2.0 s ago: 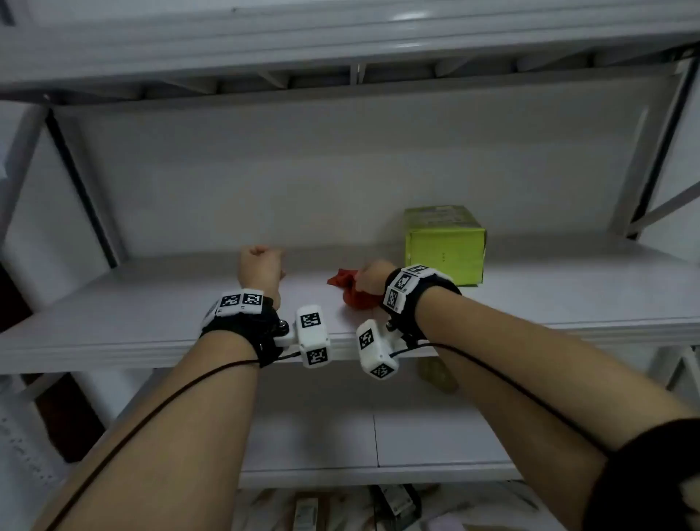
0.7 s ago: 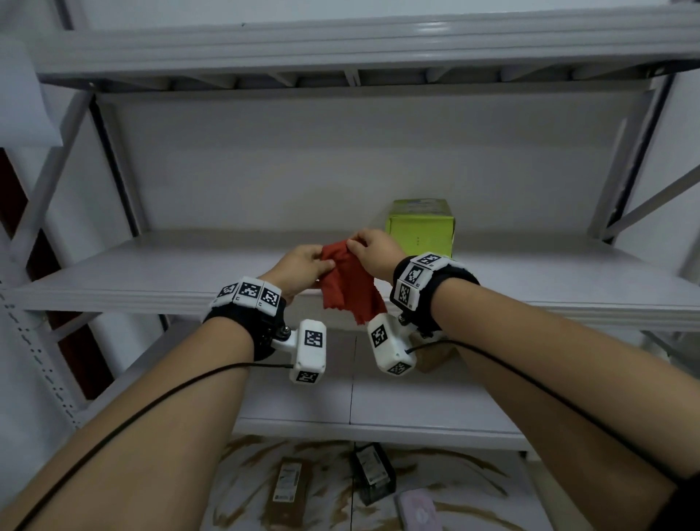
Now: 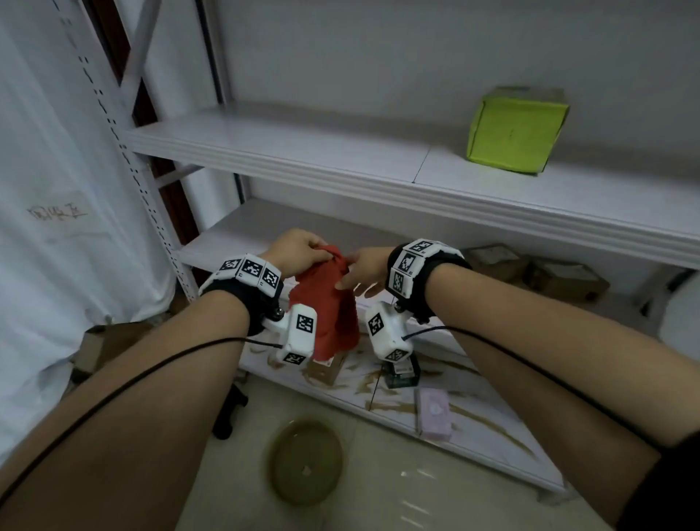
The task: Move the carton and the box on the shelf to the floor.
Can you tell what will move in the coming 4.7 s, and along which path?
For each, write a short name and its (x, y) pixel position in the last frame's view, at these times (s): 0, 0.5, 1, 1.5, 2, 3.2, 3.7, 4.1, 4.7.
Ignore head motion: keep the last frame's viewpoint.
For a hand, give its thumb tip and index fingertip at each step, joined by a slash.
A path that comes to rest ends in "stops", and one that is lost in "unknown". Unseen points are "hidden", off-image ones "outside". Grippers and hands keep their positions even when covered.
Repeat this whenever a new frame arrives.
red rag: (325, 304) (288, 331) (303, 396) (310, 430) (322, 458) (268, 443) (239, 434) (246, 447) (309, 426)
left hand: (329, 257)/(331, 258) (303, 294)/(292, 302) (306, 366)/(294, 377) (310, 408)/(307, 411) (327, 427)/(324, 429) (274, 414)/(273, 416) (237, 403)/(239, 407) (232, 416)/(235, 416) (309, 416)/(316, 414)
right hand: (338, 289)/(338, 282) (287, 317)/(295, 311) (306, 377)/(308, 379) (312, 414)/(313, 419) (325, 435)/(328, 441) (274, 425)/(277, 421) (243, 432)/(246, 417) (264, 430)/(261, 433) (317, 412)/(328, 399)

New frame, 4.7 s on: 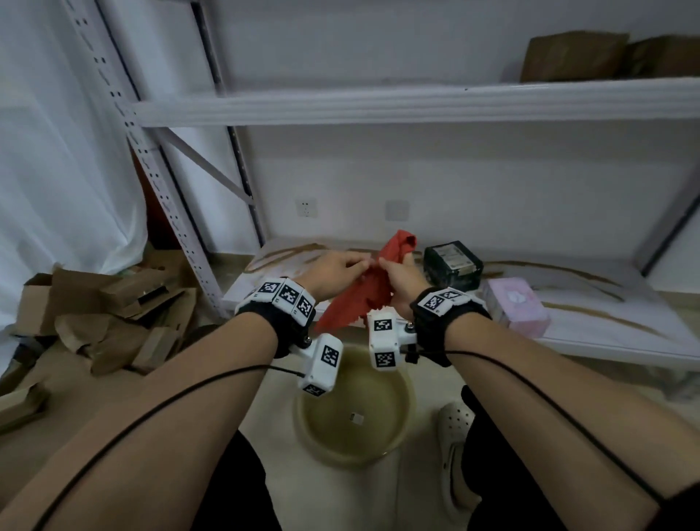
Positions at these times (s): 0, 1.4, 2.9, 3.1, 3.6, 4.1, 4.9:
red rag: (369, 287) (398, 287) (298, 306) (286, 307) (285, 308) (295, 311) (436, 306)
brown carton with white label: hidden (356, 270) (226, 308) (203, 324) (196, 340) stops
left hand: (368, 263)/(376, 265) (367, 280)/(343, 261) (240, 311)/(215, 307) (218, 323)/(194, 322) (217, 340)/(187, 332) (231, 309)/(225, 304) (399, 275)/(404, 271)
right hand: (378, 261)/(389, 248) (398, 279)/(408, 262) (299, 293)/(307, 274) (287, 294)/(295, 276) (284, 298)/(293, 280) (298, 298)/(307, 278) (448, 292)/(434, 284)

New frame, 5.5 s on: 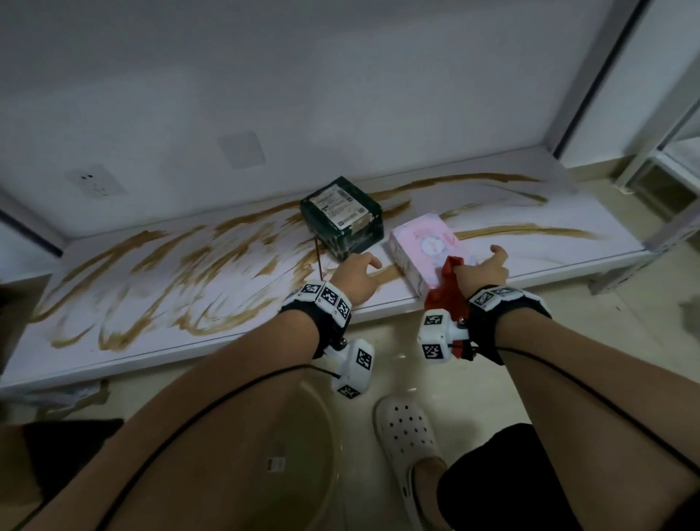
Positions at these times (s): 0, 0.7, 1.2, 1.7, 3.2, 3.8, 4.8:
red rag: (445, 293) (436, 312) (393, 308) (252, 318) outside (164, 365) (354, 257)
pink box: (427, 252) (415, 253) (354, 247) (165, 274) outside outside outside
dark green box with white label: (342, 217) (342, 217) (342, 217) (342, 217) (342, 217) (342, 217) (327, 209)
left hand: (373, 277)/(379, 265) (412, 275)/(397, 253) (345, 252)/(317, 241) (145, 296)/(122, 292) outside (24, 356)/(30, 333) (310, 223)/(313, 227)
right hand: (456, 262)/(489, 250) (445, 277)/(438, 283) (396, 279)/(384, 280) (237, 287)/(227, 288) outside (160, 325)/(160, 299) (351, 222)/(349, 205)

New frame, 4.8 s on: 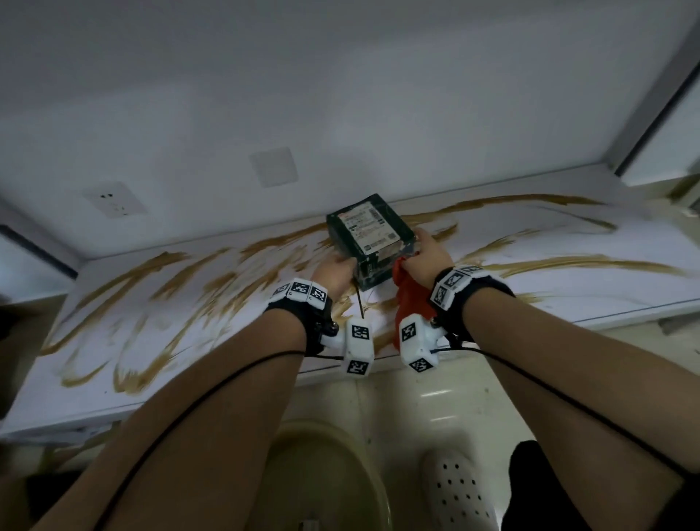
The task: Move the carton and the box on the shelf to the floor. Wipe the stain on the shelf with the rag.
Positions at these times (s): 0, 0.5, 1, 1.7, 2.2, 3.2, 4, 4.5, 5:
red rag: (409, 298) (411, 296) (410, 322) (74, 503) outside outside outside outside (9, 428)
dark green box with white label: (372, 239) (373, 244) (361, 251) (11, 377) outside outside outside stops
left hand: (358, 258)/(359, 260) (355, 240)/(355, 248) (338, 246)/(312, 253) outside outside outside outside outside outside
right hand: (407, 258)/(403, 237) (403, 264)/(398, 259) (395, 286)/(383, 273) (3, 457)/(19, 419) outside outside outside outside outside

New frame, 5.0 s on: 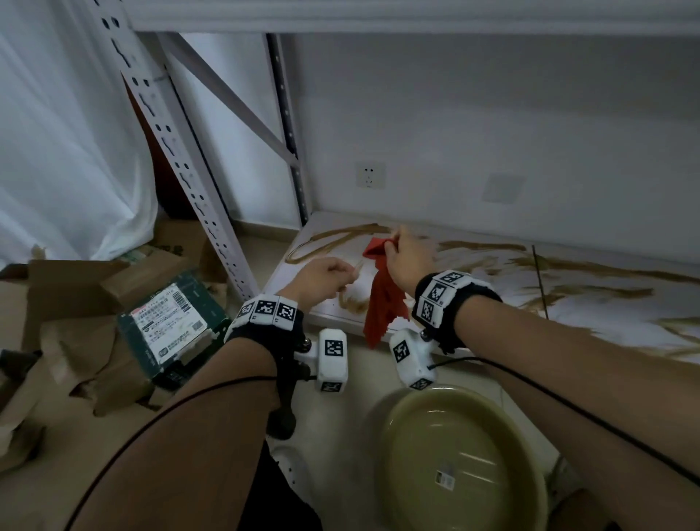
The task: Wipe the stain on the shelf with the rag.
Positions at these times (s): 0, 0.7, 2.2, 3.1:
red rag: (383, 292) (370, 285) (367, 306) (352, 298)
left hand: (359, 274)/(357, 275) (353, 290)/(355, 299) (305, 299)/(311, 296) (300, 299)/(302, 298)
right hand: (389, 239)/(390, 242) (430, 251)/(428, 264) (374, 282)/(354, 276) (360, 321)/(340, 299)

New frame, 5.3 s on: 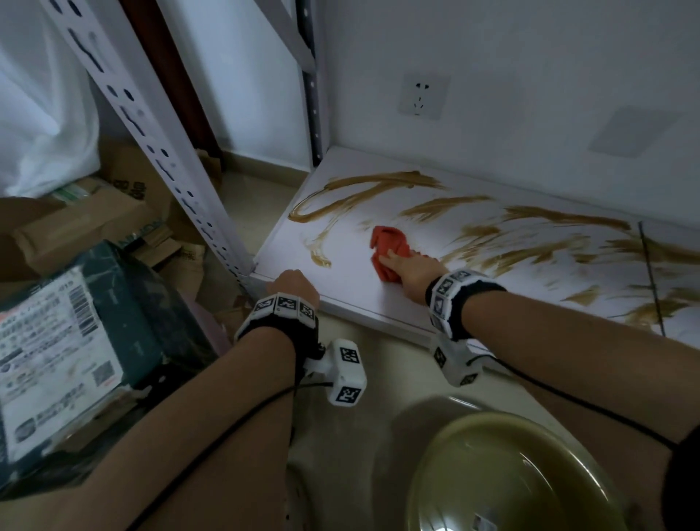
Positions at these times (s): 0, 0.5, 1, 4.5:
red rag: (388, 251) (347, 250) (335, 278) (323, 259)
right hand: (389, 269)/(384, 250) (360, 273)/(345, 256) (338, 302)/(339, 288) (346, 289)/(312, 276)

